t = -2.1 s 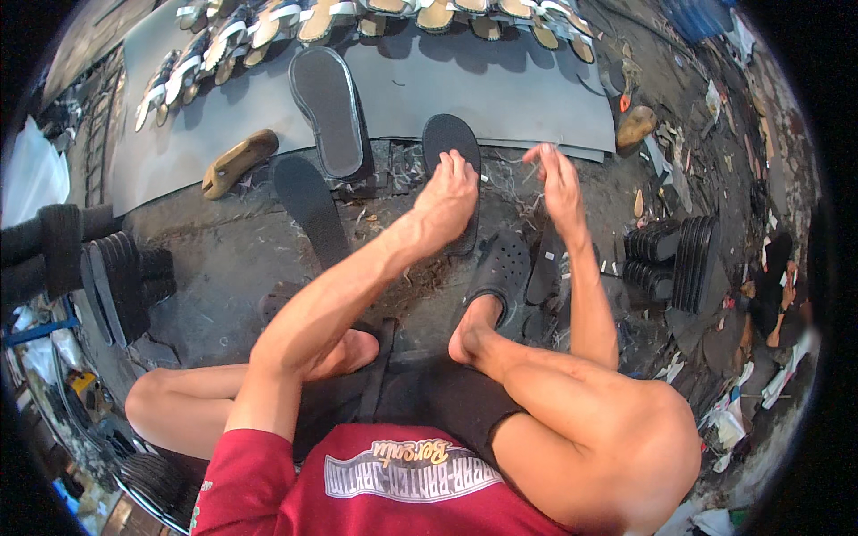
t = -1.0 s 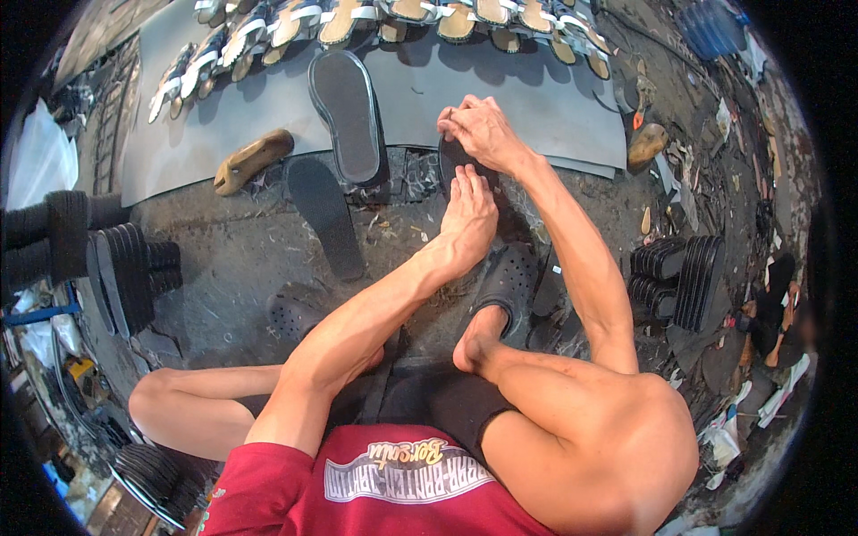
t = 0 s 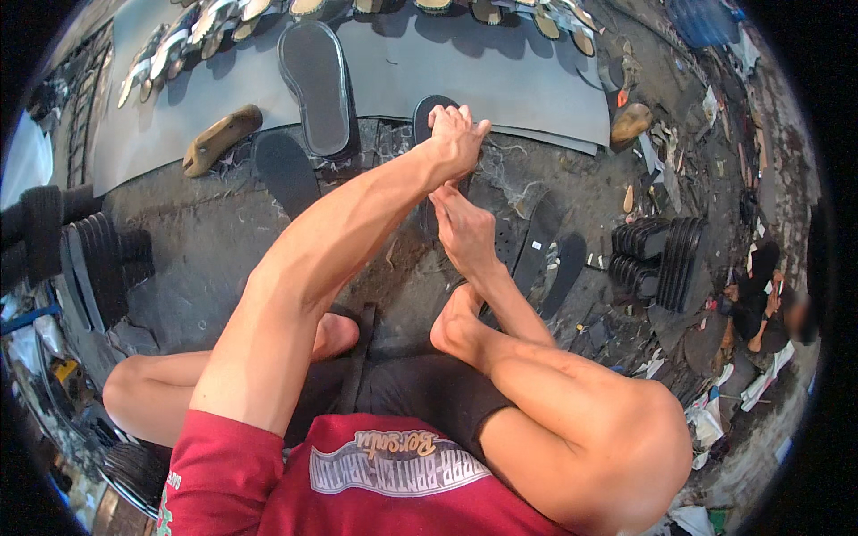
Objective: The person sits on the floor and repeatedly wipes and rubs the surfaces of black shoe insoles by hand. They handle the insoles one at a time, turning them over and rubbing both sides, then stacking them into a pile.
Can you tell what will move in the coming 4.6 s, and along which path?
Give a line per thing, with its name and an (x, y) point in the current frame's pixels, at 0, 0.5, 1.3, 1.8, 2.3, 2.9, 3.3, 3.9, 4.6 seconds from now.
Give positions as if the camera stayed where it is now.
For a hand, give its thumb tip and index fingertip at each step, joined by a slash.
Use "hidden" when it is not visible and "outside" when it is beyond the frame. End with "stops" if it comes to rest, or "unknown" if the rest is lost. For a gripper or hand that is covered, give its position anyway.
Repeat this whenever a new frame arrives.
black rubber sole: hidden hidden hidden hidden (422, 153) (310, 87) (317, 89) stops
left hand: (448, 175)/(473, 128) (445, 181)/(480, 124) (441, 199)/(479, 124) (440, 204)/(468, 126) (464, 232)/(417, 176) (349, 136)/(285, 100) (432, 133)/(419, 99) (439, 127)/(428, 96) (442, 124)/(431, 95)
right hand: (433, 202)/(433, 188) (433, 198)/(431, 177) (449, 251)/(445, 244) (505, 180)/(498, 184) (441, 190)/(483, 167) (440, 190)/(482, 172) (420, 201)/(466, 172) (423, 201)/(469, 169) (436, 242)/(466, 194)

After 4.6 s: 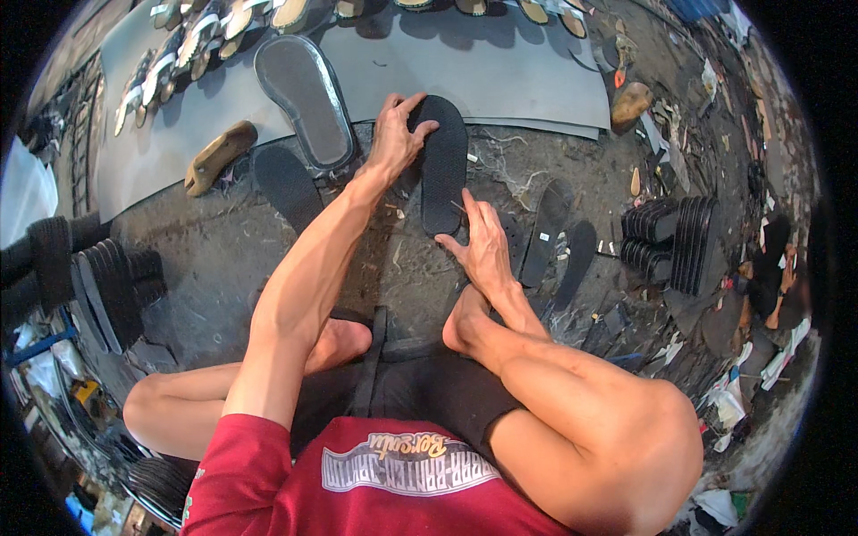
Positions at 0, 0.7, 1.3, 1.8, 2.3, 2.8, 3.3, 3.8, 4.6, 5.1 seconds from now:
left hand: (436, 121)/(423, 92) (442, 145)/(446, 116) (454, 194)/(450, 154) (461, 192)/(455, 153) (455, 192)/(454, 152) (435, 213)/(457, 152) (436, 184)/(453, 140) (450, 176)/(463, 138) (437, 204)/(471, 142) (459, 228)/(420, 173)
right hand: (441, 241)/(467, 190) (439, 240)/(465, 190) (521, 113)/(505, 129) (410, 128)/(412, 131) (443, 92)/(438, 92) (469, 241)/(464, 228) (443, 234)/(439, 223) (447, 243)/(443, 233) (477, 216)/(472, 210) (431, 186)/(472, 154)

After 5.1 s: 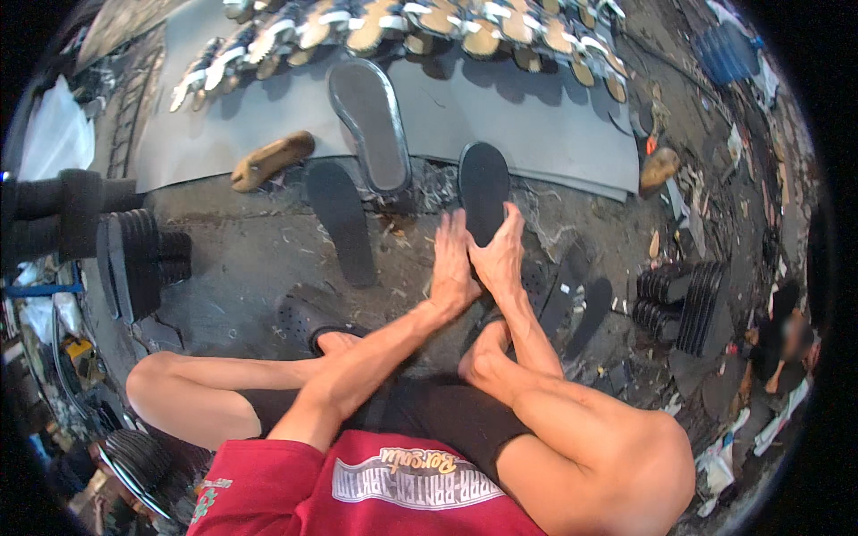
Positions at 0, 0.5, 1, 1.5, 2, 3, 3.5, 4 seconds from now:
thin black insole template: (484, 196) (573, 198) (579, 285) stops
stack of black rubber soles: (373, 134) (373, 134) (374, 128) (431, 138) (467, 245) (472, 251) (84, 266) (93, 260)
left hand: (489, 271)/(464, 214) (465, 212)/(427, 159) (372, 124)/(378, 130) (452, 174)/(395, 124) (466, 292)/(443, 219) (459, 296)/(423, 227) (64, 256)/(84, 237) (68, 270)/(57, 252)
right hand: (471, 228)/(512, 204) (554, 232)/(587, 221) (558, 306)/(592, 300) (578, 258)/(597, 251) (550, 205)/(535, 179) (521, 195)/(516, 173) (574, 240)/(564, 237) (564, 261)/(566, 259)

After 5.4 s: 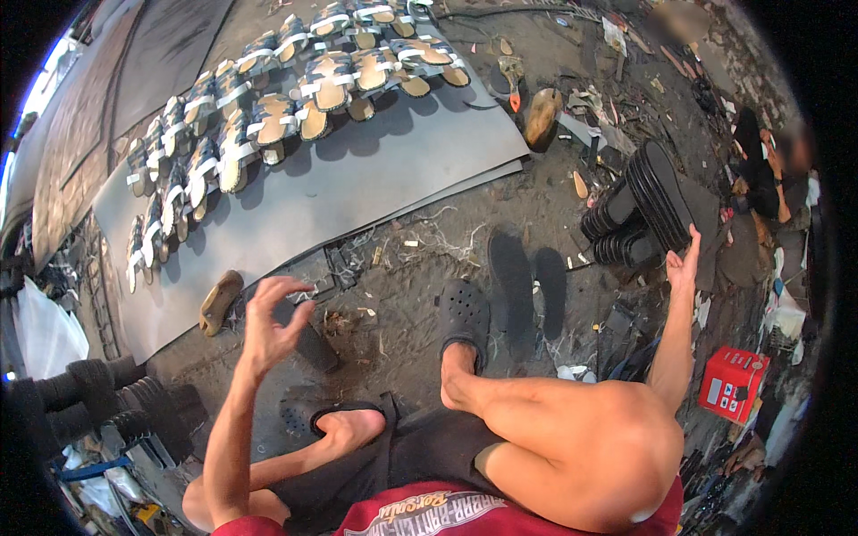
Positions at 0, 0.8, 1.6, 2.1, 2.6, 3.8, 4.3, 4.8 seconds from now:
stack of black rubber soles: (662, 198) (382, 263) (361, 343) (346, 351) (355, 340) (361, 327) (364, 335) (365, 321)
left hand: (310, 305)/(306, 289) (404, 312)/(324, 259) (425, 339)/(351, 309) (413, 336)/(345, 307) (417, 332)/(349, 302) (414, 334)/(345, 301) (417, 337)/(353, 305) (408, 334)/(343, 302)
right hand: (696, 223)/(690, 224) (474, 264)/(463, 270) (344, 292)/(341, 252) (352, 285)/(347, 258) (354, 289)/(346, 245) (374, 246)/(385, 243) (341, 308)/(351, 290) (482, 221)/(493, 222)

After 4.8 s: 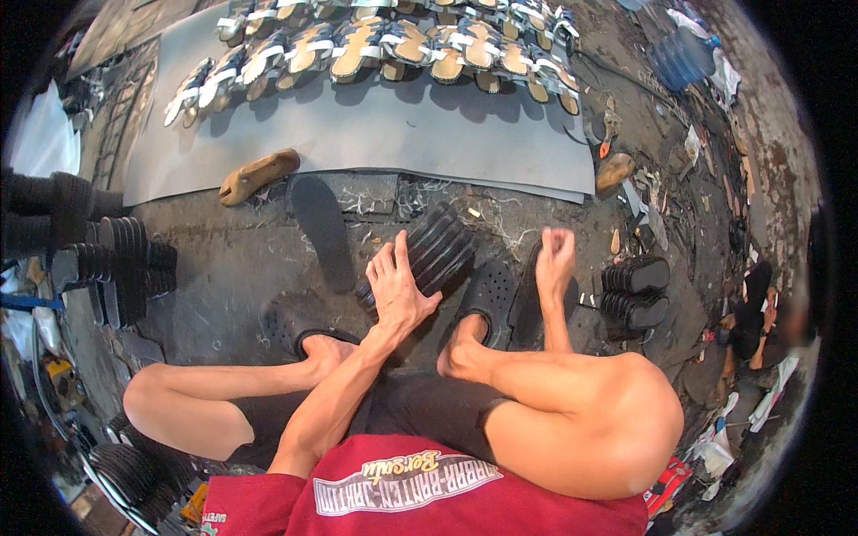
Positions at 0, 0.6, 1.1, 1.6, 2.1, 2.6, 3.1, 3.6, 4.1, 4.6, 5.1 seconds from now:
thin black insole template: (535, 279) hidden hidden hidden (536, 290) (560, 297) (552, 248) (477, 203) (456, 203) stops
stack of black rubber soles: (429, 255) (483, 218) (488, 225) (485, 231) (456, 220) (450, 207) (447, 208) (446, 217) stops
left hand: (435, 291)/(397, 231) (489, 270)/(432, 204) (495, 282)/(438, 213) (489, 280)/(439, 211) (469, 216)/(427, 202) (448, 203)/(424, 201) (449, 205)/(420, 203) (425, 156)/(417, 142) (466, 176)/(459, 131) stops
right hand: (548, 227)/(552, 234) (505, 289)/(567, 224) (507, 258)/(554, 204) (551, 224)/(544, 213) (532, 304)/(558, 290) (565, 309)/(568, 303) (565, 274)/(557, 262) (489, 230)/(487, 216) (438, 279)/(477, 231) (444, 283)/(479, 243) (443, 283)/(478, 242)

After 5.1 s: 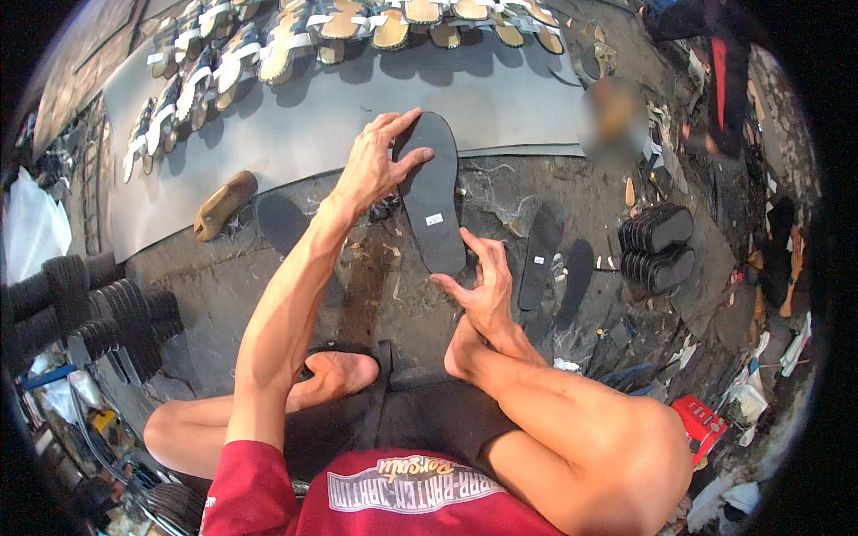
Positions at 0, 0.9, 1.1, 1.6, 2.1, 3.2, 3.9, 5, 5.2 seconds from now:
thin black insole template: (430, 193) (433, 193) (434, 193) (431, 193) (433, 193) (430, 191) (434, 190) (432, 188) (385, 215)
left hand: (429, 154)/(418, 109) (431, 153)/(417, 109) (433, 156)/(418, 110) (431, 153)/(417, 109) (432, 155)/(418, 110) (471, 216)/(453, 179) (461, 211)/(449, 174) (457, 210)/(456, 177) (370, 270)/(369, 224)
right hand: (434, 280)/(465, 229) (441, 280)/(465, 231) (442, 278)/(467, 229) (441, 277)/(466, 228) (441, 278)/(466, 230) (427, 136)/(425, 151) (399, 111)/(401, 117) (442, 263)/(441, 248) (425, 213)/(425, 177)

